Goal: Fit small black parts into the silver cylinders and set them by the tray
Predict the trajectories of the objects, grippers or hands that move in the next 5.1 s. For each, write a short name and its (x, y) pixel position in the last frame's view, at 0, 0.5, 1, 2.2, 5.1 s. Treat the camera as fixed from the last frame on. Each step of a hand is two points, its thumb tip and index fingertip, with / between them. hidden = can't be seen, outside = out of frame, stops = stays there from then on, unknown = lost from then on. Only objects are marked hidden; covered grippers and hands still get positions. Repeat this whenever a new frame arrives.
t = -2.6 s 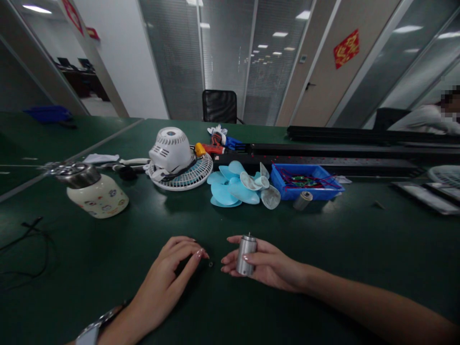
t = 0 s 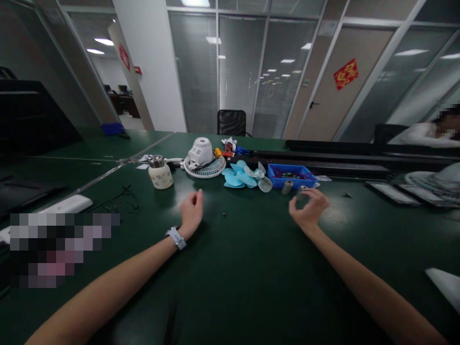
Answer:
small black ring part: (224, 214) (221, 213) (304, 186) (303, 186) hidden
smartphone: (32, 249) (32, 249) (32, 249) (16, 264) (6, 265)
right hand: (291, 197)/(298, 190) (225, 215)/(221, 213) (308, 187)/(307, 184) (303, 191)/(305, 185) (283, 187)/(292, 182)

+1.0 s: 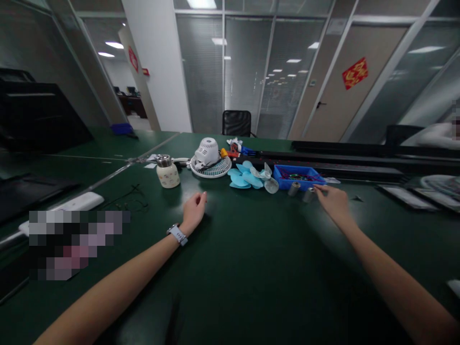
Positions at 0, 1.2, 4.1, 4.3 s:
smartphone: (52, 241) (41, 254) (31, 255) (31, 255)
left hand: (210, 198)/(207, 192) (64, 243)/(31, 243) unknown
right hand: (318, 188)/(316, 186) (312, 193)/(314, 187) (291, 188)/(301, 183) (290, 187)/(301, 181)

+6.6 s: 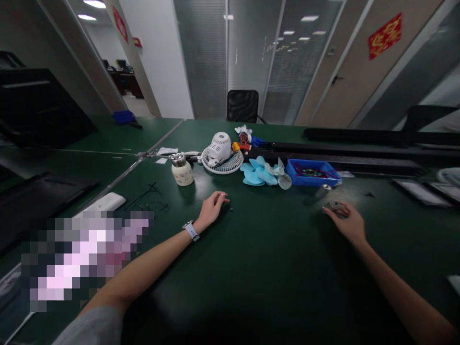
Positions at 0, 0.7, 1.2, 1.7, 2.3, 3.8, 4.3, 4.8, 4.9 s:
silver metal cylinder: (323, 193) (323, 193) (323, 193) (323, 193) (324, 190) (274, 216) (323, 195) (334, 189) (334, 189)
small black ring part: (231, 209) (231, 209) (294, 200) (341, 196) hidden hidden hidden hidden hidden
left hand: (224, 195)/(227, 196) (220, 193)/(221, 201) (224, 196)/(224, 205) (225, 196)/(224, 205) (226, 197)/(225, 206) (247, 218)/(243, 208) (233, 203)/(232, 203) stops
right hand: (322, 208)/(333, 202) (251, 222)/(247, 207) (296, 201)/(293, 198) (344, 196)/(341, 195) (322, 192)/(327, 185) (261, 227)/(258, 215) (317, 200)/(317, 195) (275, 211)/(271, 201) (253, 226)/(247, 215)

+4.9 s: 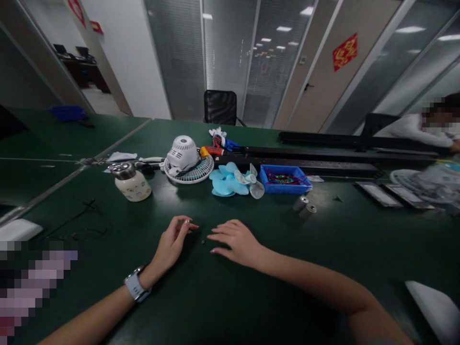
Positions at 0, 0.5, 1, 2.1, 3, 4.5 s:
silver metal cylinder: (308, 212) (308, 212) (308, 212) (288, 224) (232, 246) (318, 220)
small black ring part: (203, 241) (271, 199) (303, 195) hidden hidden hidden
left hand: (190, 222)/(191, 220) (192, 223)/(193, 222) (193, 224)/(193, 222) (210, 242)/(210, 235) (209, 249)/(209, 226) (196, 226)/(198, 227)
right hand: (216, 250)/(210, 237) (273, 205)/(268, 200) (307, 198)/(304, 192) (283, 229)/(287, 221) (231, 260)/(233, 245) (329, 214)/(329, 212)

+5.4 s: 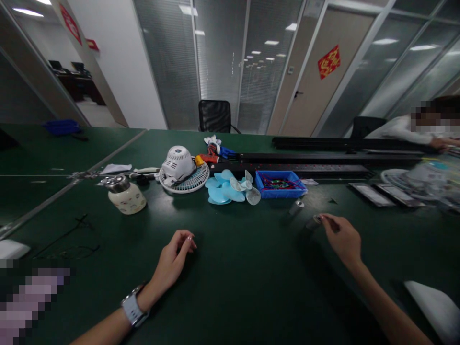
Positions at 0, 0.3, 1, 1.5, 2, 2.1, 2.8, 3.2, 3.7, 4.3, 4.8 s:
silver metal cylinder: (296, 208) (296, 208) (297, 207) (232, 250) (233, 252) (240, 250) (294, 206) stops
small black ring part: hidden hidden hidden hidden hidden hidden (205, 257) (205, 257) (291, 201) (300, 201) (299, 201)
left hand: (191, 238)/(193, 238) (191, 238)/(193, 238) (193, 239)/(194, 238) (218, 258)/(218, 246) (211, 248)/(209, 239) (207, 254)/(205, 240) (195, 241)/(199, 235) (188, 237)/(194, 240) (191, 239)/(197, 243) stops
right hand: (322, 218)/(322, 215) (322, 218)/(321, 215) (293, 207)/(298, 201) (231, 259)/(229, 242) (228, 264)/(228, 248) (234, 260)/(233, 246) (293, 208)/(295, 201) (205, 270)/(203, 254) (292, 201)/(291, 200) (303, 201)/(303, 201) (303, 202)/(301, 201)

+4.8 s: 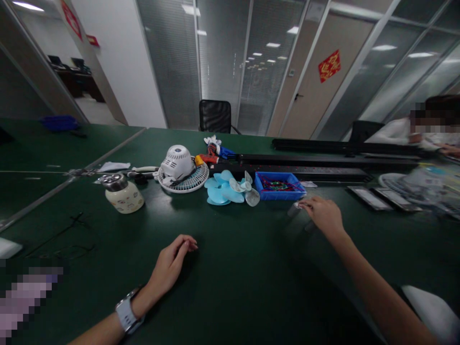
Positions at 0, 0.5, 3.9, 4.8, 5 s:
silver metal cylinder: (310, 226) (310, 226) (237, 237) (238, 236) (237, 231)
right hand: (302, 204)/(300, 203) (307, 214)/(315, 200) (229, 244)/(230, 233) (239, 233)/(231, 224) (241, 226)/(232, 221)

